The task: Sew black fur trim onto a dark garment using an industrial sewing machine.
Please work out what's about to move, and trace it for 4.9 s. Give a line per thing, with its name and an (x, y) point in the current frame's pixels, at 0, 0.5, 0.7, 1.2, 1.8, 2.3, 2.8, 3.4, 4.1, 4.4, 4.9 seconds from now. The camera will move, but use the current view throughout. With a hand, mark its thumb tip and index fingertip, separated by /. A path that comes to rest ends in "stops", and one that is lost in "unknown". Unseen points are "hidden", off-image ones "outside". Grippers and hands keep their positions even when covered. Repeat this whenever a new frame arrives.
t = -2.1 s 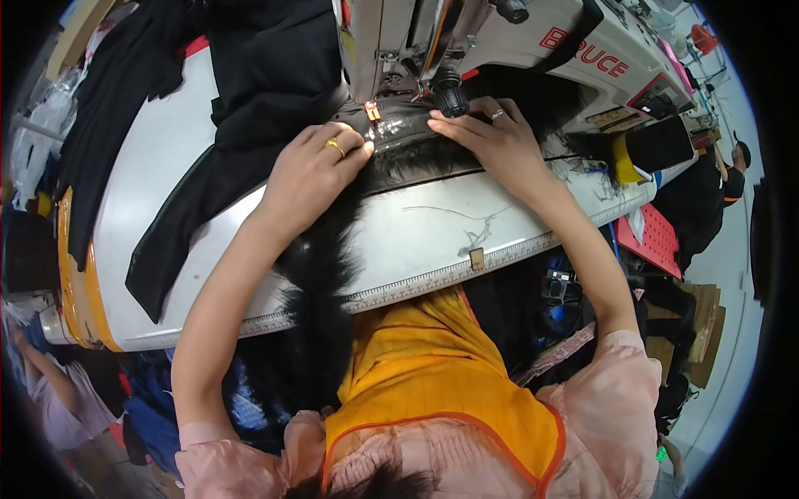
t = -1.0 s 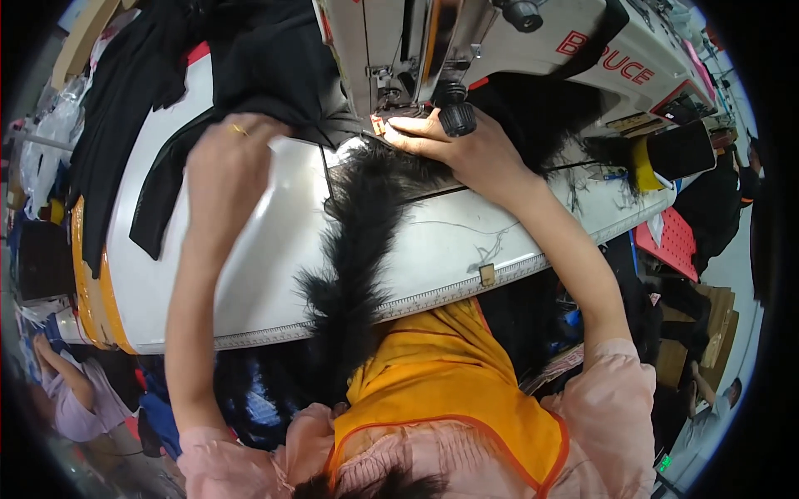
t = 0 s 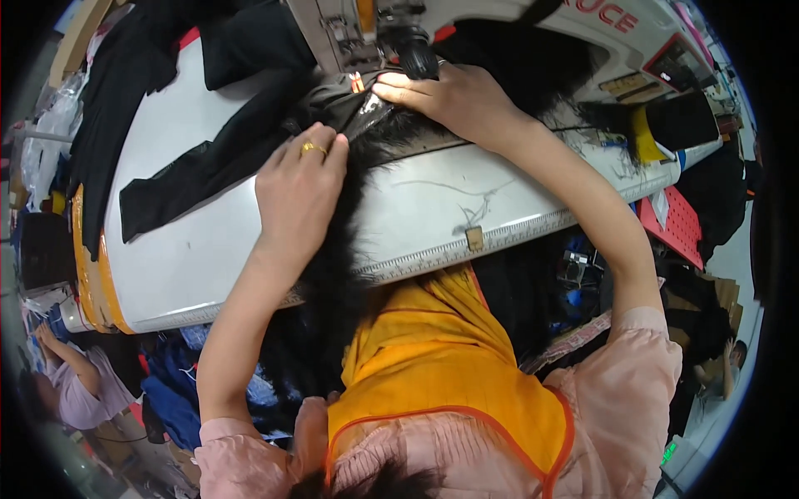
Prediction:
black garment: (256, 94) (268, 66) (266, 69) (267, 60) (268, 62) (266, 60) (259, 58) (263, 25) (262, 49) (264, 52) (273, 49)
black fur trim strip: (337, 237) (326, 220) (323, 220) (335, 231) (319, 238) (320, 221) (320, 216) (327, 203) (339, 215) (330, 222) (331, 231)
left hand: (336, 152)/(336, 140) (338, 116)/(342, 109) (337, 113)/(339, 108) (353, 120)/(347, 119) (337, 146)/(341, 136) (344, 111)/(341, 99) (329, 104)/(338, 93) (279, 67)/(280, 53) (305, 156)/(329, 128) (317, 148)/(340, 124) (357, 145)/(361, 132)
right hand: (422, 96)/(381, 87) (455, 90)/(441, 82) (452, 86)/(440, 78) (438, 114)/(422, 104) (409, 131)/(373, 100) (437, 96)/(443, 102) (435, 85)/(434, 86) (437, 87)/(428, 80) (438, 120)/(388, 106) (423, 150)/(374, 119) (436, 92)/(428, 87)

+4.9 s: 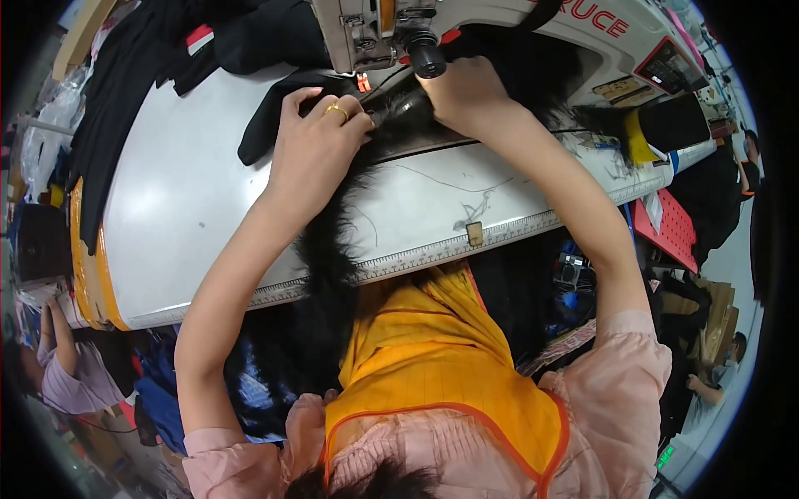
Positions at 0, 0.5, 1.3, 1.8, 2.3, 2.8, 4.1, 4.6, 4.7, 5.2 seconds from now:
black garment: (281, 44) (278, 46) (271, 32) (273, 31) (262, 33) (259, 36) (264, 40) stops
black fur trim strip: (331, 225) (314, 228) (321, 217) (324, 211) (324, 234) (325, 218) (329, 231) stops
left hand: (360, 139)/(364, 127) (333, 137)/(336, 127) (346, 103)/(349, 98) (347, 97)/(346, 92) (360, 131)/(372, 118) (346, 116)/(346, 111) (341, 138)/(336, 119) (338, 150)/(350, 126) (343, 149)/(358, 124) (347, 144)/(346, 131)
right hand: (437, 91)/(428, 86) (426, 117)/(376, 96) (444, 82)/(442, 84) (434, 76)/(435, 77) (469, 113)/(426, 86) (436, 106)/(397, 87) (440, 116)/(404, 92) (463, 104)/(436, 87) (462, 88)/(440, 68) (425, 128)/(381, 103)

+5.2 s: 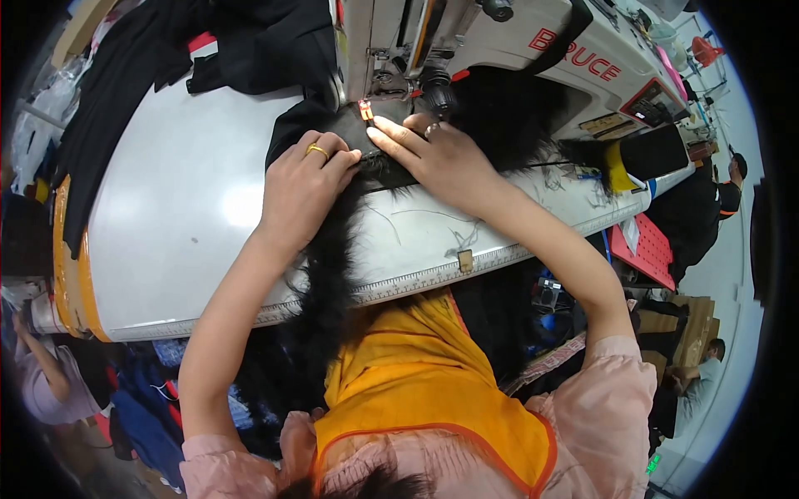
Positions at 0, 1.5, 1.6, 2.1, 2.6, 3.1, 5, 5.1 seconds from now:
black garment: (277, 60) (276, 45) (275, 46) (277, 52) (272, 52) (276, 50) (277, 43) (277, 42)
black fur trim strip: (330, 256) (315, 261) (315, 263) (307, 257) (308, 248) (321, 238) (326, 231) (326, 232)
left hand: (348, 170)/(349, 157) (343, 159)/(342, 154) (342, 160)/(341, 153) (325, 163)/(332, 148) (329, 160)/(340, 144) (342, 133)/(348, 120) (352, 128)/(344, 113) (352, 126)/(343, 109)
right hand: (423, 158)/(384, 132) (462, 134)/(429, 113) (461, 135)/(426, 113) (418, 135)/(389, 120) (417, 130)/(389, 115) (439, 121)/(434, 126) (464, 110)/(463, 106) (463, 109)/(462, 104)

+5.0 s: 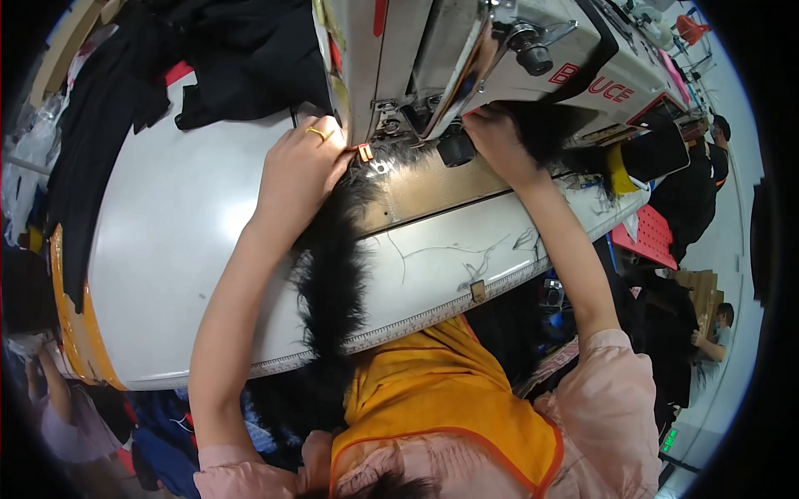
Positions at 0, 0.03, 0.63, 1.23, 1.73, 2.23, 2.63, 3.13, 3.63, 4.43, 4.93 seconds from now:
black garment: (256, 72) (256, 72) (254, 79) (255, 72) (253, 73) (257, 80) (248, 83) (239, 79) (240, 79) (386, 161) (318, 163)
black fur trim strip: (332, 268) (332, 269) (325, 290) (338, 264) (406, 257) (403, 266) (407, 260) (415, 247) (406, 245) (384, 302) (265, 287)
left hand: (348, 159)/(337, 143) (347, 157)/(335, 140) (334, 195)/(344, 176) (338, 165)/(335, 147) (340, 181)/(344, 160) (339, 186)/(346, 168) (333, 198)/(349, 181) (334, 180)/(349, 168) (330, 170)/(343, 159) (314, 220)/(291, 185) (258, 220)/(252, 215)
right hand: (460, 125)/(459, 122) (460, 125)/(458, 120) (448, 155)/(430, 140) (343, 181)/(328, 188) (375, 188)/(369, 167) (378, 183)/(376, 162) (391, 182)/(370, 173) (390, 160)/(394, 138) (392, 165)/(386, 155) (359, 249)/(349, 210) (640, 178)/(641, 169)

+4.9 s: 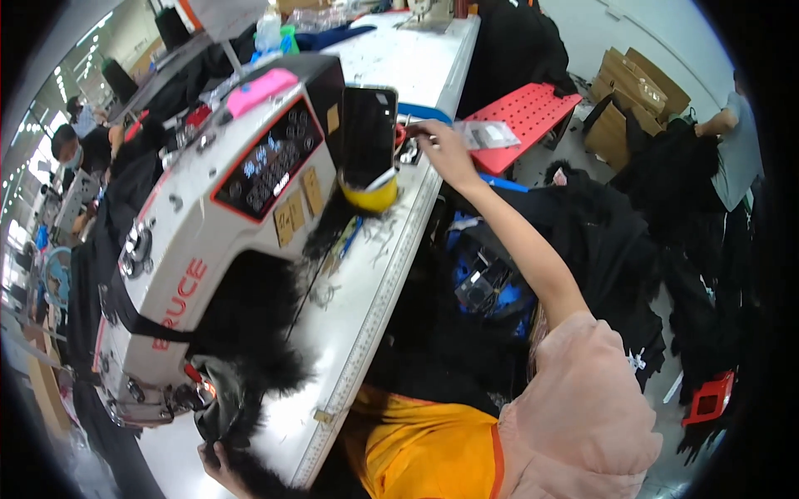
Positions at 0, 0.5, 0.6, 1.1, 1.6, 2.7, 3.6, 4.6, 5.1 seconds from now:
black garment: (222, 393) (232, 384) (231, 379) (225, 381) (220, 381) (217, 379) (147, 391) (144, 394) (228, 384)
black fur trim strip: (256, 474) (268, 467) (269, 461) (273, 459) (273, 455) (290, 429) (279, 413) (289, 415) (284, 438)
left hand: (219, 446)/(219, 444) (238, 436)/(236, 440) (241, 424)/(236, 425) (242, 430)/(237, 427) (242, 430)/(230, 429) (243, 437)/(233, 430) (222, 406)/(220, 397) (219, 406)/(215, 400) (242, 436)/(211, 424)
right hand: (416, 139)/(409, 131) (407, 132)/(402, 122) (445, 115)/(436, 103) (257, 409)/(230, 407) (249, 411)/(235, 412) (252, 405)/(233, 413) (239, 360)/(238, 360) (241, 378)/(231, 368) (388, 297)/(386, 297)

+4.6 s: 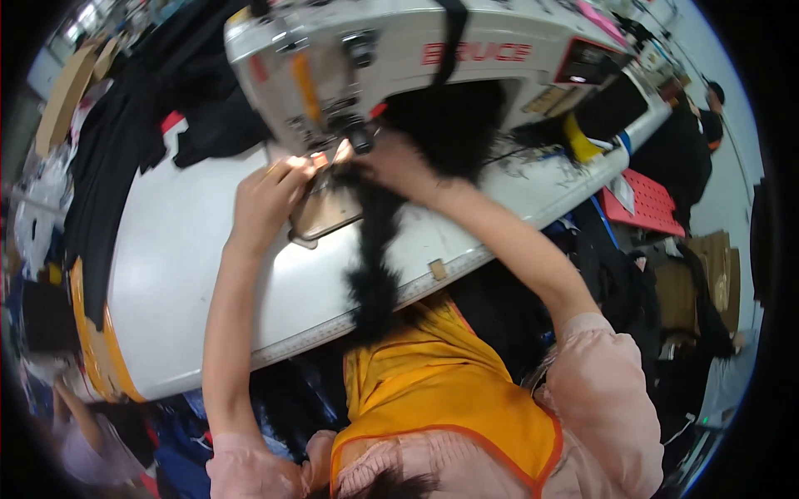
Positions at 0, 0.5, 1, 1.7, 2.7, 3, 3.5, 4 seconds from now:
black garment: (218, 119) (334, 174) (356, 169) stops
black fur trim strip: (375, 249) (330, 271) (315, 288) (320, 294) (330, 306) (316, 306) (346, 311) (520, 310)
yellow and red handled scissors: hidden hidden hidden (618, 245) (407, 248) (552, 284) (607, 153) hidden
left hand: (300, 189)/(306, 178) (290, 237)/(268, 201) (311, 220)/(304, 211) (321, 238)/(308, 225) (319, 255)/(301, 245) (303, 266)/(291, 258) (330, 278)/(321, 268) (492, 305)/(508, 287)
right hand: (356, 178)/(356, 162) (557, 218)/(551, 218) (592, 117)/(590, 101) (600, 243)/(600, 216) (379, 258)/(405, 265) (551, 299)/(539, 280) (591, 119)/(589, 105) (500, 319)/(487, 282)

